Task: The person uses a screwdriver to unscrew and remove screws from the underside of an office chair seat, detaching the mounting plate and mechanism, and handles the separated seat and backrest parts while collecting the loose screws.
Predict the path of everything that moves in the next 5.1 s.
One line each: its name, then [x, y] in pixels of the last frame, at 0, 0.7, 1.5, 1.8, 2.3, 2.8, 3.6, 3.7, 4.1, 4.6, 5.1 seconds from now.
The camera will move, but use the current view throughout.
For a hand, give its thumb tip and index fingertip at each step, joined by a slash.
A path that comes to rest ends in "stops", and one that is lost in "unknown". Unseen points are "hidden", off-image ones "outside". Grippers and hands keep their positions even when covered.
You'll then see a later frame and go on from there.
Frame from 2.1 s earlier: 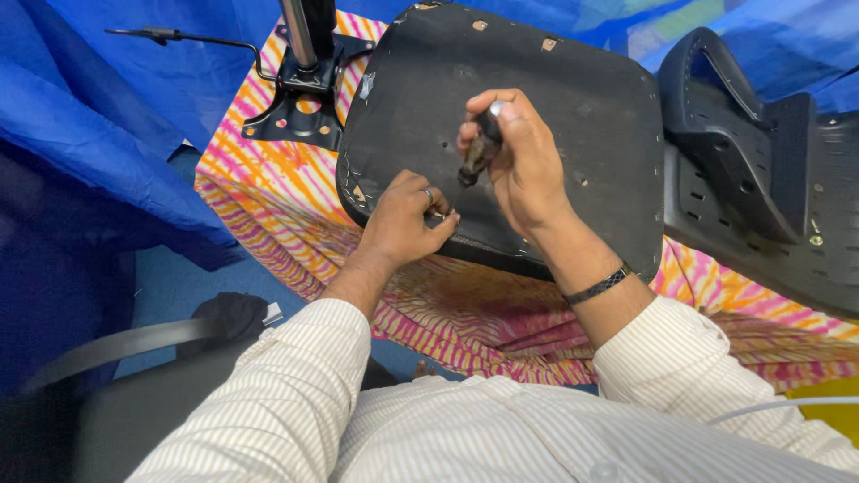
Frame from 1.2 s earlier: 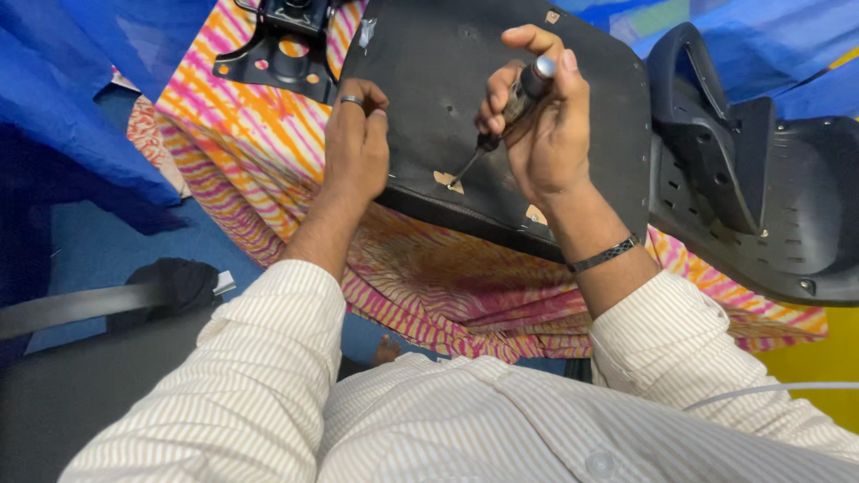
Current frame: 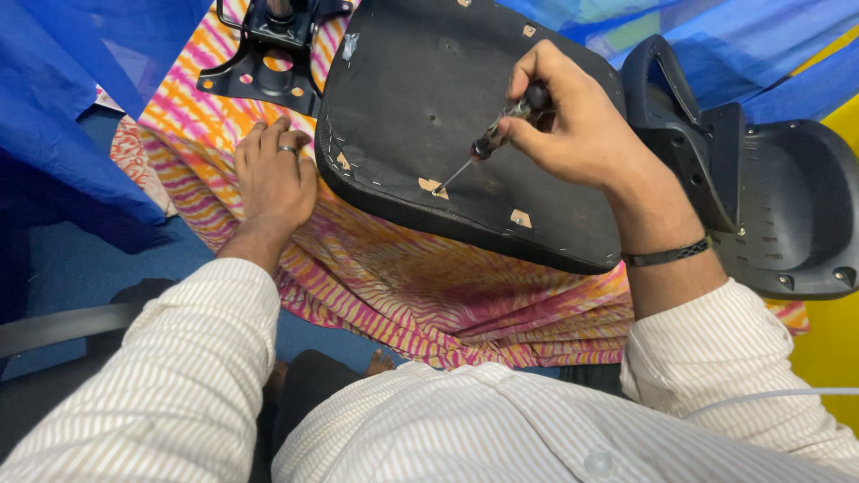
black and red screwdriver: [502, 130] [522, 141] [518, 147] [527, 136] [510, 146] [494, 151] [522, 138] [521, 140] [521, 139] [518, 124] [515, 125]
left hand: [306, 158]/[303, 138] [467, 200]/[466, 189] [468, 200]/[465, 193] [467, 201]/[463, 190] [468, 197]/[466, 186] [463, 204]/[463, 195] [462, 200]/[461, 187] [462, 201]/[460, 190] [466, 203]/[462, 195] [467, 202]/[464, 189] [458, 208]/[457, 192]
right hand: [497, 124]/[517, 99] [513, 152]/[534, 117] [519, 151]/[524, 113] [519, 142]/[528, 97] [503, 147]/[504, 98] [483, 153]/[480, 112] [497, 120]/[532, 87] [510, 129]/[529, 96] [493, 132]/[515, 74] [507, 127]/[543, 60] [506, 125]/[529, 75]

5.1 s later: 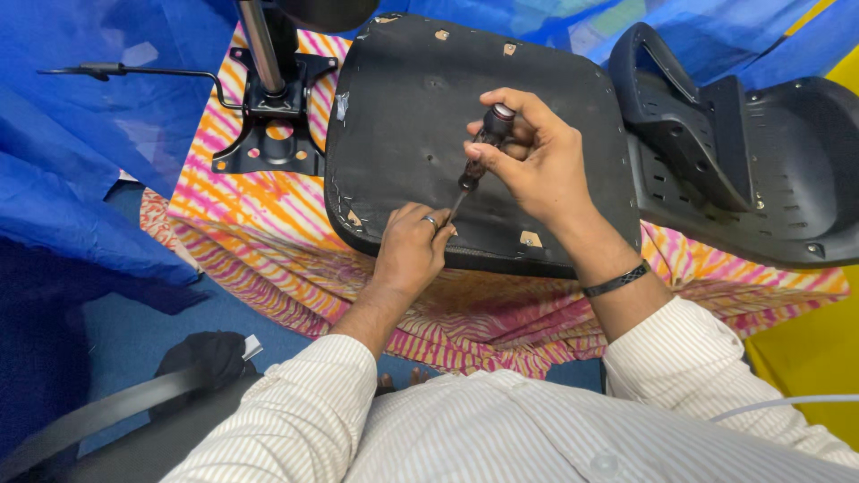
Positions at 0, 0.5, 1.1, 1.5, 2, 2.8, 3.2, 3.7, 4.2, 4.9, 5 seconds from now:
black and red screwdriver: [483, 150] [491, 161] [654, 162] [727, 147] [684, 150] [653, 170] [553, 182] [337, 154] [289, 200] [310, 207] [318, 207]
small silver screw: hidden hidden hidden hidden hidden [829, 123] [807, 110] [534, 211] [423, 213] [367, 207] [371, 206]
small silver screw: hidden [429, 227] [467, 228] stops
left hand: [452, 230]/[449, 216] [452, 230]/[437, 218] [649, 177]/[642, 176] [718, 155]/[718, 181] [679, 161]/[679, 183] [649, 186]/[655, 183] [554, 205]/[557, 194] [350, 198]/[351, 165] [318, 215]/[304, 206] [343, 212]/[334, 215] [345, 213]/[336, 216]
right hand: [476, 153]/[486, 104] [473, 167]/[524, 102] [663, 138]/[666, 110] [792, 125]/[783, 129] [730, 142]/[730, 134] [824, 120]/[831, 111] [775, 118]/[791, 104] [517, 215]/[519, 203] [425, 212]/[425, 198] [376, 212]/[374, 199] [375, 209]/[378, 197]

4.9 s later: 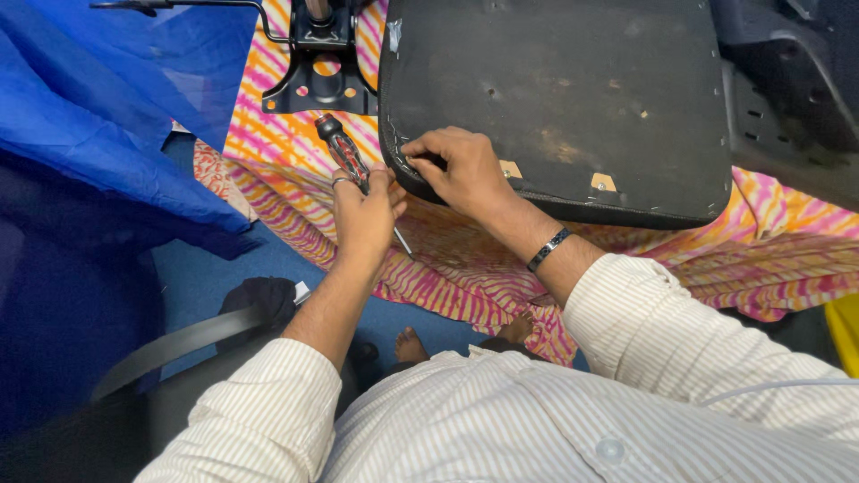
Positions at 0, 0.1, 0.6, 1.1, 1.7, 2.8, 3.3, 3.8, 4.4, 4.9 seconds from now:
black and red screwdriver: [349, 161] [357, 161] [344, 154] [333, 128] [350, 118] [358, 114] [355, 119] [383, 144] [502, 98] [524, 105]
black padded chair seat: [553, 87] [553, 87] [553, 87] [553, 87] [553, 87] [553, 87] [522, 81] [524, 85] [504, 74] [504, 74]
small silver screw: [404, 157] [407, 156] [398, 156] [398, 157] [388, 157] [417, 176] [417, 176] [417, 176] [417, 176] [466, 193]
left hand: [382, 165]/[374, 168] [384, 166]/[376, 170] [374, 167]/[364, 170] [358, 153]/[351, 153] [372, 139]/[356, 116] [402, 131]/[370, 136] [404, 133]/[372, 135] [423, 160]/[393, 170] [502, 136]/[520, 96] [471, 205]/[469, 188]
right hand: [416, 163]/[413, 149] [414, 160]/[417, 147] [402, 160]/[414, 150] [408, 161]/[428, 150] [400, 168]/[421, 158] [660, 218]/[673, 220] [673, 148]/[683, 154] [673, 141]/[694, 140] [511, 81]/[525, 19] [543, 83]/[564, 25]

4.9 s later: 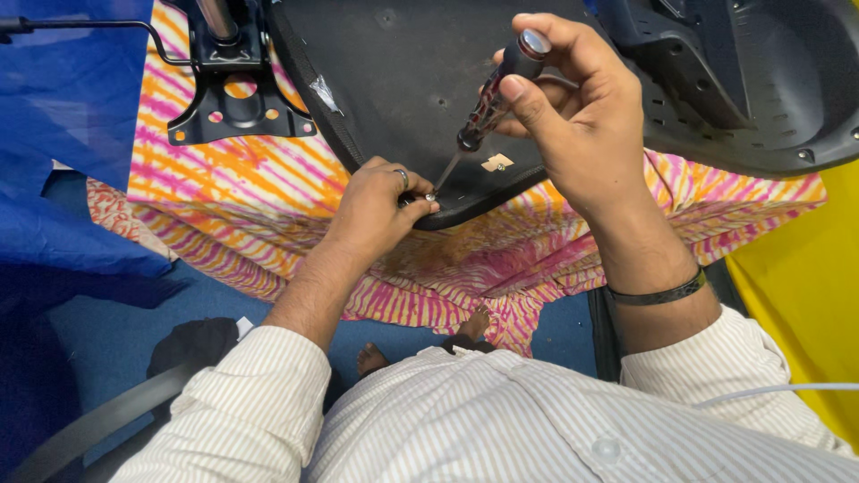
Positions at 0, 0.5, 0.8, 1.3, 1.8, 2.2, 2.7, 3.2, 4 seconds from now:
black and red screwdriver: [490, 107] [479, 112] [484, 119] [480, 116] [460, 119] [463, 122] [472, 120] [483, 132] [499, 134]
small silver screw: [431, 199] [428, 199] [428, 197] [429, 199] [434, 189] [438, 191] [438, 194] [436, 201] [446, 207]
left hand: [433, 208]/[427, 191] [431, 206]/[434, 190] [435, 208]/[433, 188] [437, 212]/[434, 182] [440, 199]/[433, 189] [442, 201]/[439, 189] [438, 200]/[440, 184] [435, 208]/[435, 193] [442, 215]/[450, 198]
right hand: [507, 84]/[520, 23] [493, 93]/[506, 34] [457, 95]/[516, 49] [458, 110]/[482, 47] [464, 109]/[470, 38] [449, 126]/[472, 61] [470, 124]/[491, 59] [472, 133]/[481, 65] [487, 147]/[516, 81]

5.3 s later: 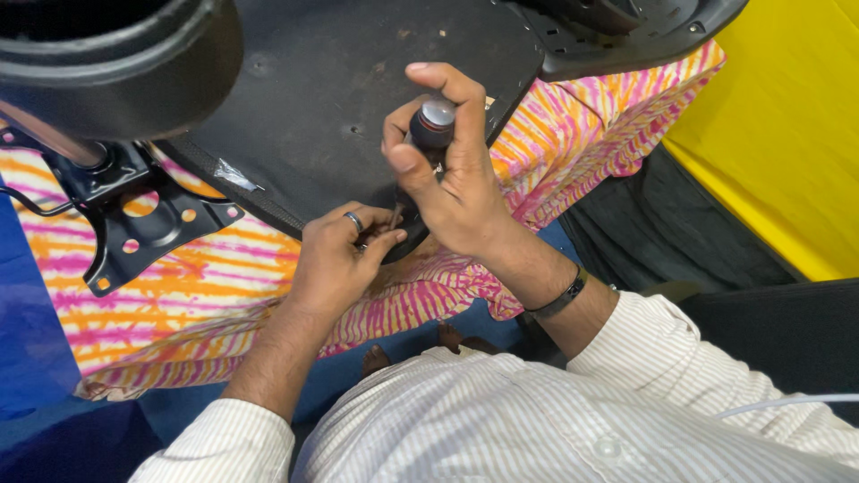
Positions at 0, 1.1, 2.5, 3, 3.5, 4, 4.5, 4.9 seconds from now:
black and red screwdriver: [421, 158] [425, 163] [430, 132] [428, 140] [432, 137] [432, 139] [403, 133] [430, 142]
left hand: [400, 233]/[391, 220] [402, 238]/[395, 222] [427, 178]/[405, 134] [412, 177]/[385, 145] [427, 184]/[396, 145] [419, 174]/[402, 133] [390, 144]/[389, 107] [429, 167]/[415, 126]
right hand: [391, 154]/[409, 72] [387, 143]/[403, 96] [405, 99]/[415, 63] [391, 105]/[425, 70] [385, 110]/[410, 73] [382, 123]/[428, 84] [408, 123]/[403, 65] [394, 136]/[395, 72]

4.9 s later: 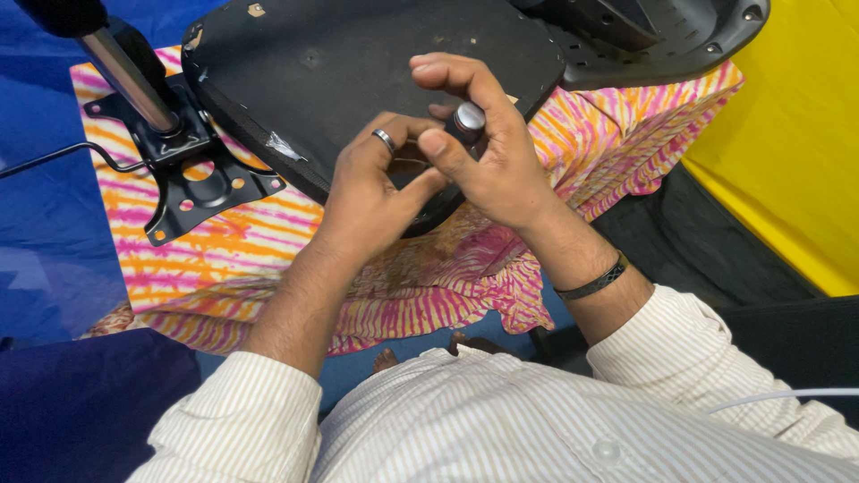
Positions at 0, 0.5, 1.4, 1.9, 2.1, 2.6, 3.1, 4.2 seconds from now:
left hand: [450, 171]/[439, 133] [446, 188]/[444, 142] [444, 179]/[437, 134] [456, 201]/[431, 143] [437, 170]/[428, 138] [455, 187]/[453, 147] [470, 204]/[454, 141] [449, 157]/[441, 119]
right hand: [420, 139]/[424, 83] [422, 139]/[458, 96] [414, 148]/[421, 74] [406, 132]/[436, 80] [444, 139]/[449, 62] [409, 152]/[425, 78] [424, 138]/[443, 95] [435, 135]/[430, 77]

